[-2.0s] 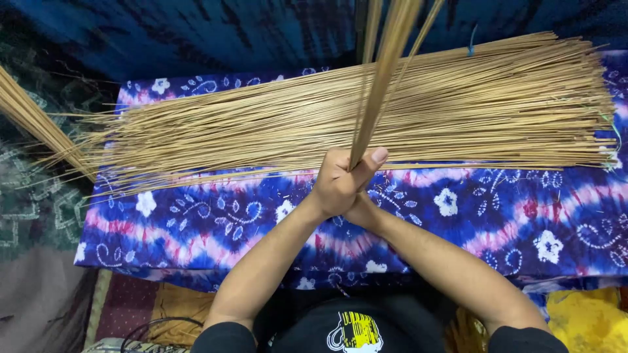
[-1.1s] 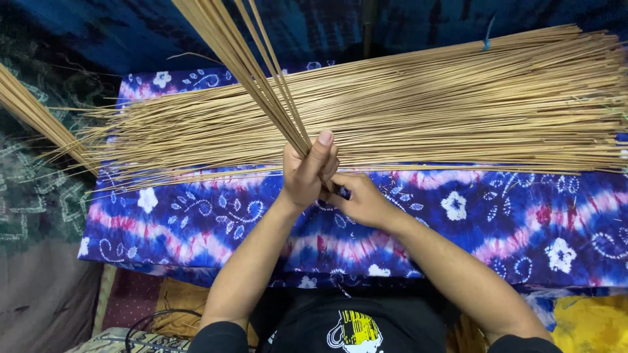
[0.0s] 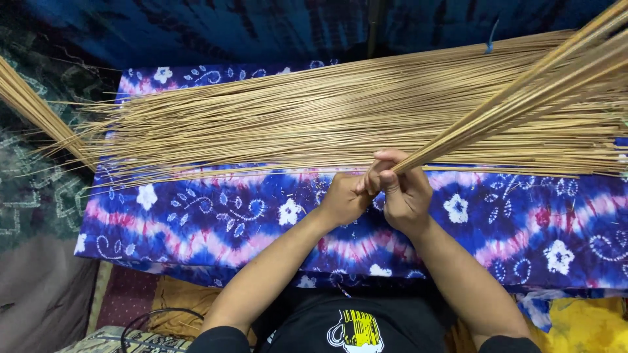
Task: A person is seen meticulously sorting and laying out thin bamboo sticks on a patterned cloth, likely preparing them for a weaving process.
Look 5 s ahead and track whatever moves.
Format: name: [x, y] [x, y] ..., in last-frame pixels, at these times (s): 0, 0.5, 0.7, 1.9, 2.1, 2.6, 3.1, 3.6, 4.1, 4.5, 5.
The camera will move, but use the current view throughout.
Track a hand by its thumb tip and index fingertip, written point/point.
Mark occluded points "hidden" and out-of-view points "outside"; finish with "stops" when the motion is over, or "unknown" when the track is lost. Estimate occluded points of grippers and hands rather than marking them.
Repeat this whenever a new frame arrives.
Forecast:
small bundle of thin bamboo sticks: [500, 108] [453, 78] [475, 97] [505, 83] [502, 112] [455, 55] [394, 68] [409, 62] [374, 63] [368, 76] [415, 76]
left hand: [375, 187]/[366, 200] [379, 188]/[366, 205] [380, 192]/[365, 207] [383, 199]/[366, 209] [383, 201]/[368, 210] [379, 199]/[370, 206] [374, 189]/[372, 192] [367, 187]/[372, 185] [360, 191]/[371, 183] [351, 193]/[369, 181] [285, 155]/[325, 123]
right hand: [385, 173]/[375, 153] [353, 168]/[356, 194] [356, 175]/[364, 200] [360, 121]/[363, 157] [367, 124]/[371, 151] [357, 122]/[359, 155] [345, 121]/[353, 157] [341, 122]/[353, 161] [330, 131]/[350, 166] [332, 137]/[356, 175] [344, 147]/[365, 183]

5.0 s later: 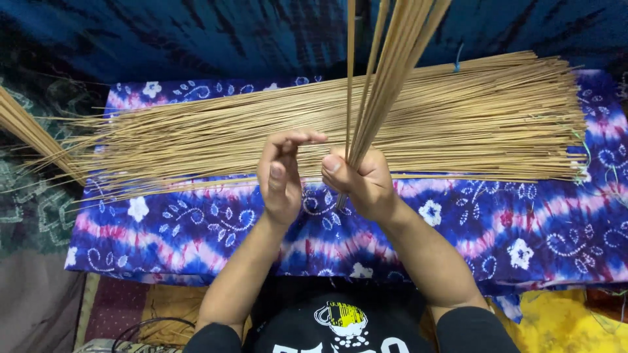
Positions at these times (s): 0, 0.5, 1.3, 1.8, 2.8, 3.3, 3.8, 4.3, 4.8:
small bundle of thin bamboo sticks: [383, 98] [373, 108] [369, 103] [380, 99] [164, 218] [263, 219] [305, 217] [302, 219] [299, 224]
left hand: [273, 168]/[308, 137] [412, 124]/[367, 158] [391, 134]/[345, 173] [400, 131]/[351, 171] [159, 198]/[181, 227] [193, 200]/[209, 230] [191, 198]/[200, 220] [161, 198]/[90, 237] [228, 216]/[185, 172]
right hand: [324, 158]/[344, 189] [331, 178]/[330, 186] [339, 201]/[348, 208] [323, 193]/[335, 202] [360, 198]/[371, 202] [482, 193]/[502, 217] [509, 192]/[531, 215] [517, 193]/[538, 218] [519, 186]/[540, 214]

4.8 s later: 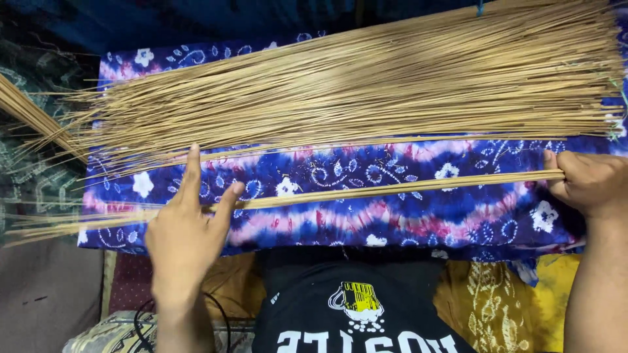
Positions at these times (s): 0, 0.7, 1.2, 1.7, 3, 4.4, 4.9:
small bundle of thin bamboo sticks: [309, 197] [305, 205] [290, 206] [302, 196] [380, 192] [372, 191] [374, 191]
left hand: [234, 190]/[185, 145] [167, 224]/[68, 181] [301, 208]/[290, 207] [345, 204]/[315, 198] [305, 201]/[292, 202] [270, 194]/[280, 187] [327, 140]/[327, 125]
right hand: [549, 149]/[571, 180] [565, 150]/[584, 184] [522, 156]/[540, 184] [471, 169]/[483, 179] [403, 193]/[417, 193] [402, 193]/[391, 186] [381, 144]/[377, 126]

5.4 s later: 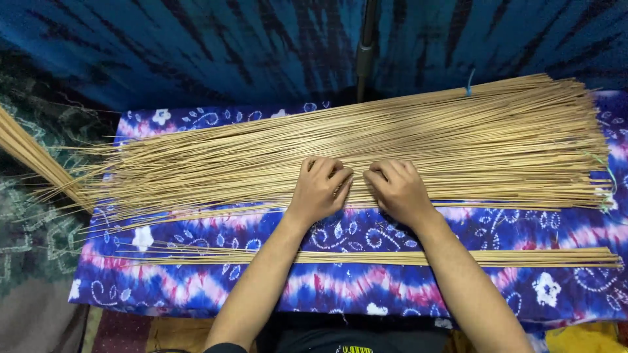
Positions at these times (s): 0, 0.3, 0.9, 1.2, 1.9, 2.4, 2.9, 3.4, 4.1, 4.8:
left hand: [350, 181]/[351, 174] [349, 180]/[351, 176] [317, 168]/[324, 162] [329, 181]/[342, 174] [302, 178]/[314, 166] [318, 175]/[327, 168] [327, 181]/[336, 172] [323, 180]/[332, 172] [340, 186]/[348, 184] [346, 183]/[345, 185]
right hand: [370, 182]/[366, 176] [378, 179]/[369, 174] [413, 168]/[398, 159] [394, 183]/[377, 174] [417, 176]/[403, 161] [421, 170]/[405, 158] [419, 169]/[400, 160] [406, 180]/[395, 168] [379, 184]/[371, 181] [380, 181]/[378, 180]

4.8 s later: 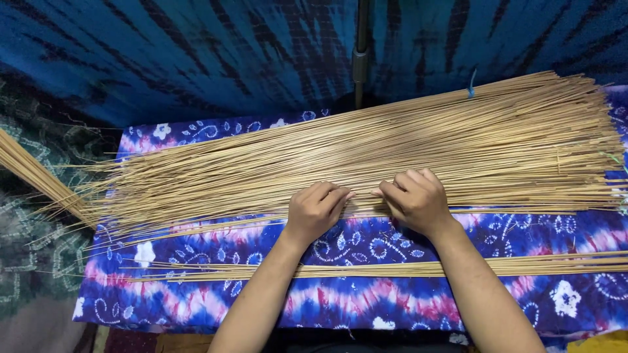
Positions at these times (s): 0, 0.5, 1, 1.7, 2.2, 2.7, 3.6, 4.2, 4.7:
left hand: [347, 192]/[346, 194] [342, 190]/[334, 194] [346, 194]/[344, 194] [338, 192]/[341, 189] [314, 171]/[313, 172] [342, 186]/[339, 183] [345, 189]/[344, 189] [347, 190]/[345, 192] [346, 191]/[344, 198]
right hand: [382, 188]/[380, 187] [388, 186]/[376, 184] [386, 193]/[372, 190] [385, 188]/[372, 183] [415, 157]/[407, 154] [387, 185]/[378, 185] [383, 185]/[373, 181] [376, 190]/[371, 189] [373, 195]/[378, 198]

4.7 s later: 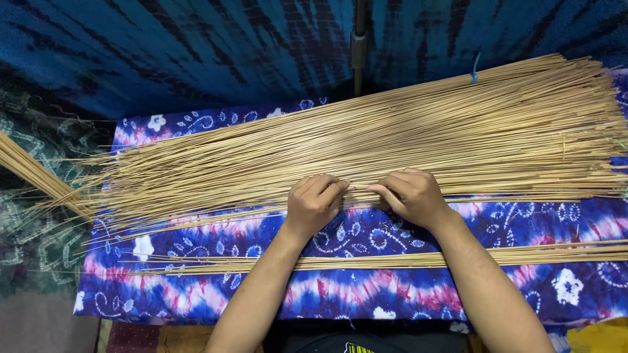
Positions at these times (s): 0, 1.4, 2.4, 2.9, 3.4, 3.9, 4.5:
right hand: [372, 187]/[378, 189] [374, 189]/[371, 188] [383, 182]/[373, 183] [377, 185]/[369, 183] [377, 187]/[373, 188] [380, 187]/[368, 182] [380, 185]/[367, 183]

